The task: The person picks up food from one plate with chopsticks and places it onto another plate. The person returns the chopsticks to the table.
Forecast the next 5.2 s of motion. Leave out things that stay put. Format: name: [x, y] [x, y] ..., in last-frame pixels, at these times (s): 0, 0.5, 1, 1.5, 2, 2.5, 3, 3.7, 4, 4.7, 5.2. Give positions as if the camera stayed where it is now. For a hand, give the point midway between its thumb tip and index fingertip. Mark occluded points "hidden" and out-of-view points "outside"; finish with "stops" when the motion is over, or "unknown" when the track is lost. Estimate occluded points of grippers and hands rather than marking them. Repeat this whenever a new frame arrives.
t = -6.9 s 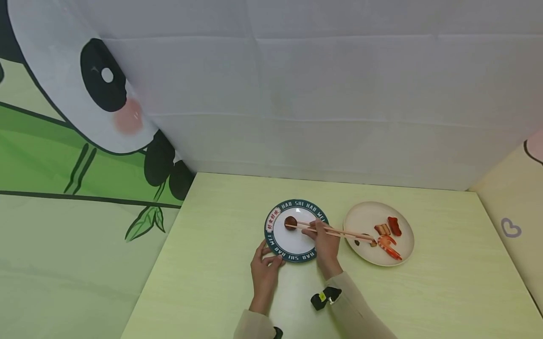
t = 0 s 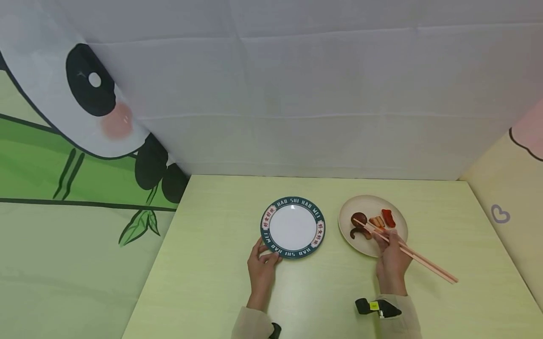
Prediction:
pair of wooden chopsticks: [405, 250] [406, 248] [408, 248] [407, 247] [407, 246] [406, 243] [408, 240] [409, 237] stops
round brown mushroom: [359, 220] [360, 219] [362, 219] [362, 219] [362, 218] [362, 216] [364, 213] [366, 211] stops
right hand: [380, 227] [381, 226] [382, 225] [382, 225] [382, 224] [382, 222] [382, 218] [383, 215] stops

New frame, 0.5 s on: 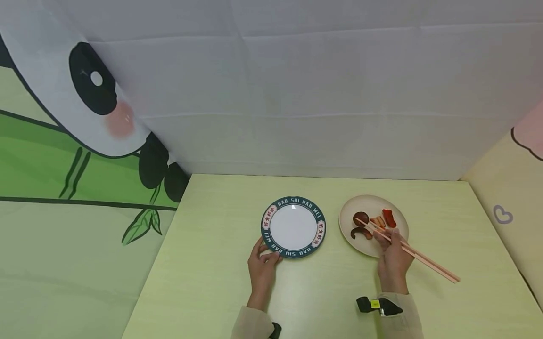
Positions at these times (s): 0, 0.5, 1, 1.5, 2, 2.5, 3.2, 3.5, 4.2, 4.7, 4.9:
pair of wooden chopsticks: [407, 249] [409, 249] [408, 247] [408, 246] [407, 243] [409, 240] [410, 238] stops
round brown mushroom: [361, 219] [362, 219] [363, 219] [363, 218] [363, 216] [365, 213] [367, 211] stops
right hand: [382, 226] [383, 225] [383, 225] [383, 224] [383, 222] [383, 218] stops

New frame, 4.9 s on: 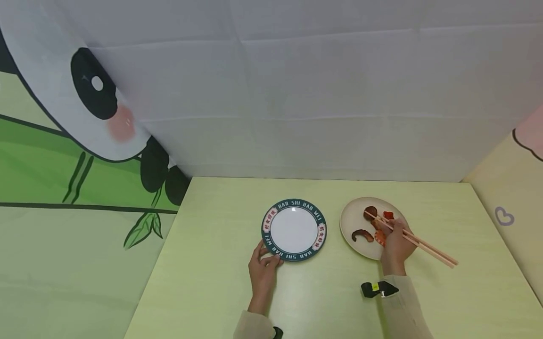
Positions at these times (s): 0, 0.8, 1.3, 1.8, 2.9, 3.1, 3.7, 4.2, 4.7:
pair of wooden chopsticks: [411, 238] [412, 240] [413, 240] [412, 240] [415, 242] [417, 244] [424, 251] stops
right hand: [384, 217] [385, 219] [386, 218] [386, 219] [388, 222] [390, 223] [394, 225] [391, 227] [389, 229]

